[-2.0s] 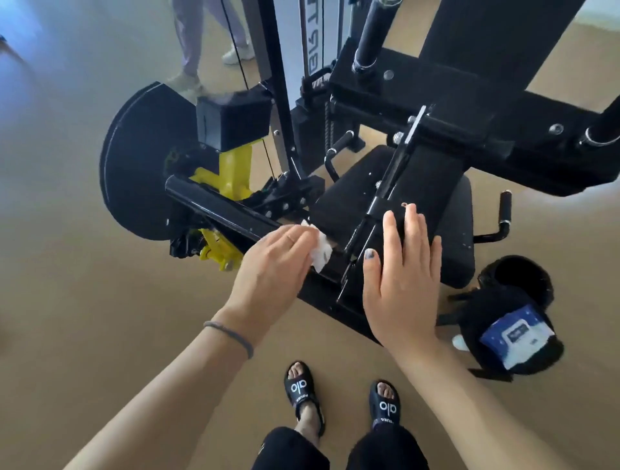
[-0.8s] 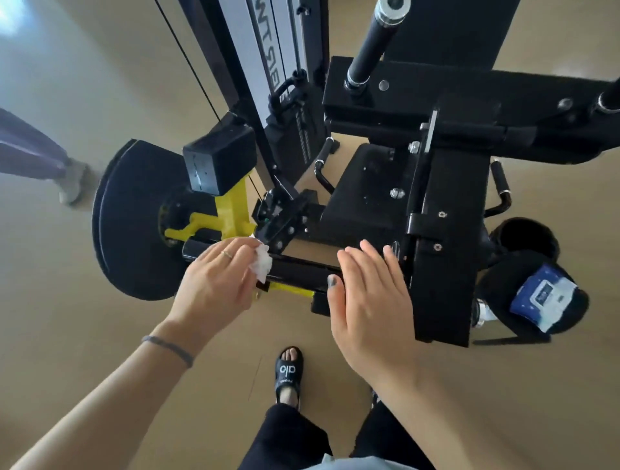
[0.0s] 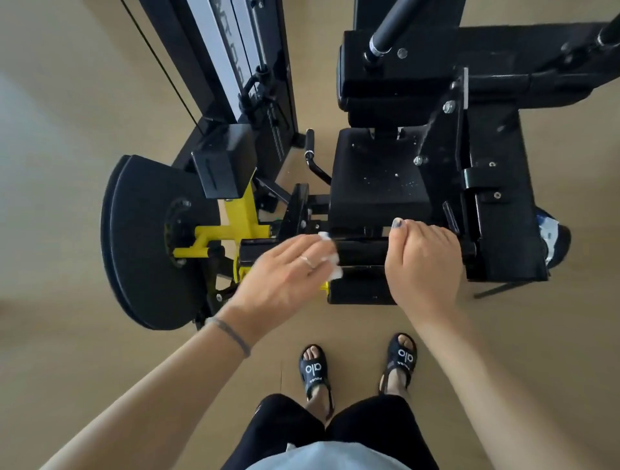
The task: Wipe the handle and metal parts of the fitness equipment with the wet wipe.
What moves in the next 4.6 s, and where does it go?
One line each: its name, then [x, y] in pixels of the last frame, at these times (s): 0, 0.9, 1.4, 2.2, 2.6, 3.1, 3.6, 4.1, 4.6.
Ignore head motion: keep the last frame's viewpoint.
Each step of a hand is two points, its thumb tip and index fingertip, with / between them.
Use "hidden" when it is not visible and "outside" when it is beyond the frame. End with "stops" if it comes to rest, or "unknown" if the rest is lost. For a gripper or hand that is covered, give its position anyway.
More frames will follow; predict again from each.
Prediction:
white wet wipe: [331, 258] [250, 239] [252, 243] [219, 147] [225, 128] [239, 121] [205, 146] [227, 178] [246, 157]
left hand: [320, 257]/[325, 259] [235, 239]/[235, 247] [236, 246]/[239, 246] [206, 165]/[210, 150] [218, 129]/[226, 141] [223, 124]/[229, 131] [190, 157]/[199, 147] [211, 184]/[217, 185] [236, 144]/[236, 147]
right hand: [409, 218]/[398, 248] [411, 215]/[399, 244] [362, 205]/[357, 211] [219, 133]/[227, 125] [229, 123]/[236, 122] [239, 119]/[243, 121] [240, 128]/[243, 133] [251, 132]/[244, 142] [266, 135]/[261, 143]

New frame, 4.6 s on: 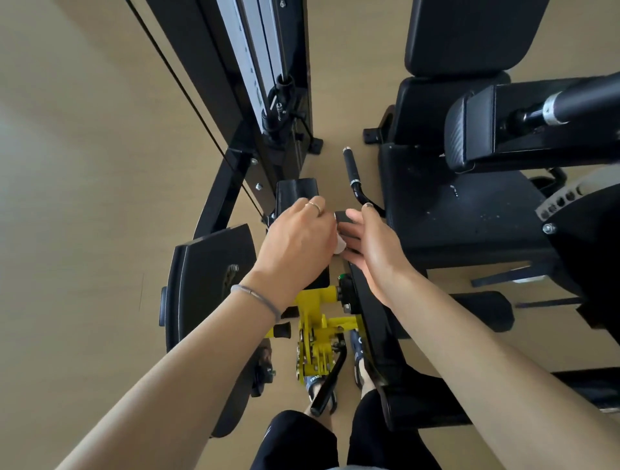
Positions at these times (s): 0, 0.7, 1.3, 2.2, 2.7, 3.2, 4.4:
white wet wipe: [339, 243] [363, 288] [381, 321] [360, 286] [343, 239] [335, 217] [378, 352]
left hand: [326, 227]/[324, 229] [364, 217]/[365, 212] [361, 320]/[364, 319] [353, 289]/[356, 287] [351, 278]/[347, 282] [348, 277]/[351, 278] [353, 303]/[358, 308]
right hand: [361, 211]/[344, 213] [388, 192]/[358, 207] [387, 323]/[385, 324] [374, 290]/[364, 293] [358, 241]/[345, 240] [344, 219]/[341, 222] [379, 344]/[370, 357]

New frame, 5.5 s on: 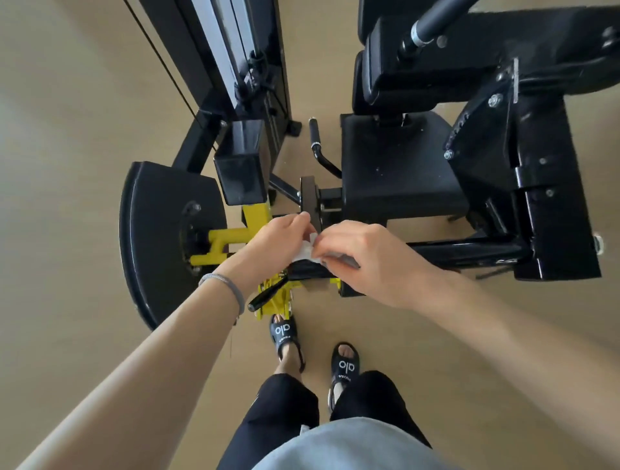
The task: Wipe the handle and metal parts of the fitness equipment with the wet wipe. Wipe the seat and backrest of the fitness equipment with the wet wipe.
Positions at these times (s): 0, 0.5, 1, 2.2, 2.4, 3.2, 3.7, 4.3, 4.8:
white wet wipe: [307, 252] [403, 250] [433, 330] outside outside outside [521, 123] [454, 139] [459, 136]
left hand: [306, 215]/[314, 234] [329, 249]/[321, 245] [424, 317]/[418, 299] outside outside [606, 130]/[605, 138] [511, 157]/[497, 163] [474, 164]/[467, 172] [472, 165]/[467, 171]
right hand: [325, 259]/[311, 255] [422, 265]/[414, 253] [445, 322]/[440, 309] outside outside outside [524, 114]/[515, 119] [470, 140]/[448, 142] [475, 140]/[453, 144]

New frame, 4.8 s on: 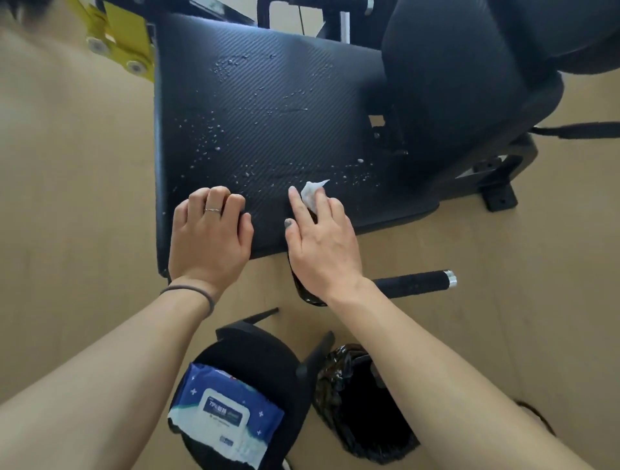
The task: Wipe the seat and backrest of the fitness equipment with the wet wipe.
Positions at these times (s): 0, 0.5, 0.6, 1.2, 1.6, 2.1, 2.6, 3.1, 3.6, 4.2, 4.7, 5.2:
white wet wipe: [312, 194] [378, 171] [360, 173] [322, 164] [370, 140] [337, 152] [284, 177] [302, 195] [301, 115] [269, 100] [296, 76] [303, 79]
left hand: [242, 219]/[232, 210] [242, 217]/[232, 207] [242, 217]/[232, 206] [241, 217]/[230, 206] [240, 218]/[230, 206] [240, 217]/[231, 207] [237, 217]/[228, 207] [237, 219]/[229, 208] [302, 176]/[295, 187] [303, 181]/[295, 188] stops
right hand: [294, 219]/[301, 192] [363, 191]/[373, 174] [337, 190]/[350, 176] [306, 186]/[315, 168] [350, 153]/[359, 147] [325, 177]/[328, 160] [290, 207]/[283, 183] [309, 226]/[295, 201] [308, 138]/[296, 119] [285, 117]/[269, 103] [299, 97]/[292, 79] [300, 102]/[297, 88]

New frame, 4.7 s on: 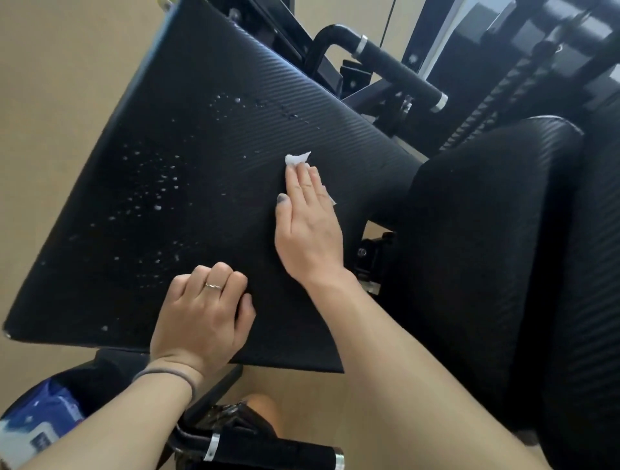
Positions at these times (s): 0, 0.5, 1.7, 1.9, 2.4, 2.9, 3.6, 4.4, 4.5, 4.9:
white wet wipe: [299, 163] [306, 170] [250, 95] [196, 129] [194, 64] [224, 33] [196, 175] [94, 316] [119, 326] [79, 318]
left hand: [242, 291]/[231, 287] [242, 292]/[231, 287] [246, 294]/[238, 285] [243, 296]/[237, 284] [243, 298]/[237, 288] [245, 300]/[240, 290] [247, 296]/[240, 281] [16, 302]/[39, 270] [5, 306]/[31, 273] outside/[33, 287]
right hand: [287, 192]/[297, 159] [285, 200]/[298, 171] [248, 126]/[247, 95] [194, 161]/[193, 128] [189, 98]/[188, 62] [218, 67]/[220, 37] [199, 214]/[191, 178] [100, 368]/[96, 318] [139, 376]/[124, 332] [119, 367]/[96, 323]

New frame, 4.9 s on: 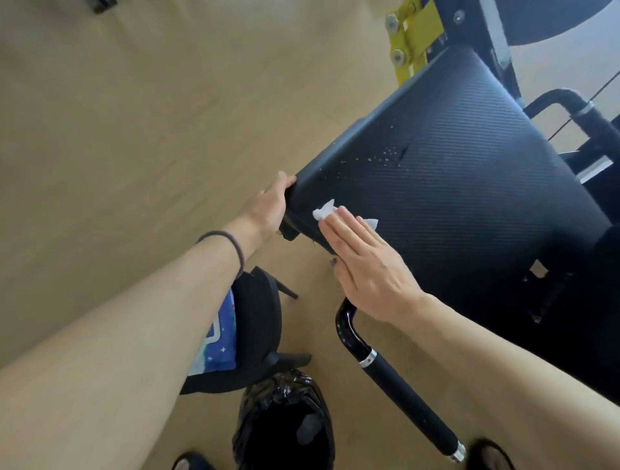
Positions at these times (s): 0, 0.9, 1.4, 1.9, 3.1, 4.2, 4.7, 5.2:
white wet wipe: [328, 211] [364, 159] [355, 154] [347, 149] [468, 111] outside outside [572, 251]
left hand: [284, 171]/[309, 181] [282, 198]/[285, 202] [301, 207]/[282, 202] [307, 213]/[291, 177] [385, 241]/[323, 167] outside/[615, 176] outside [563, 241]/[574, 248]
right hand: [337, 257]/[329, 222] [359, 195]/[362, 160] unknown

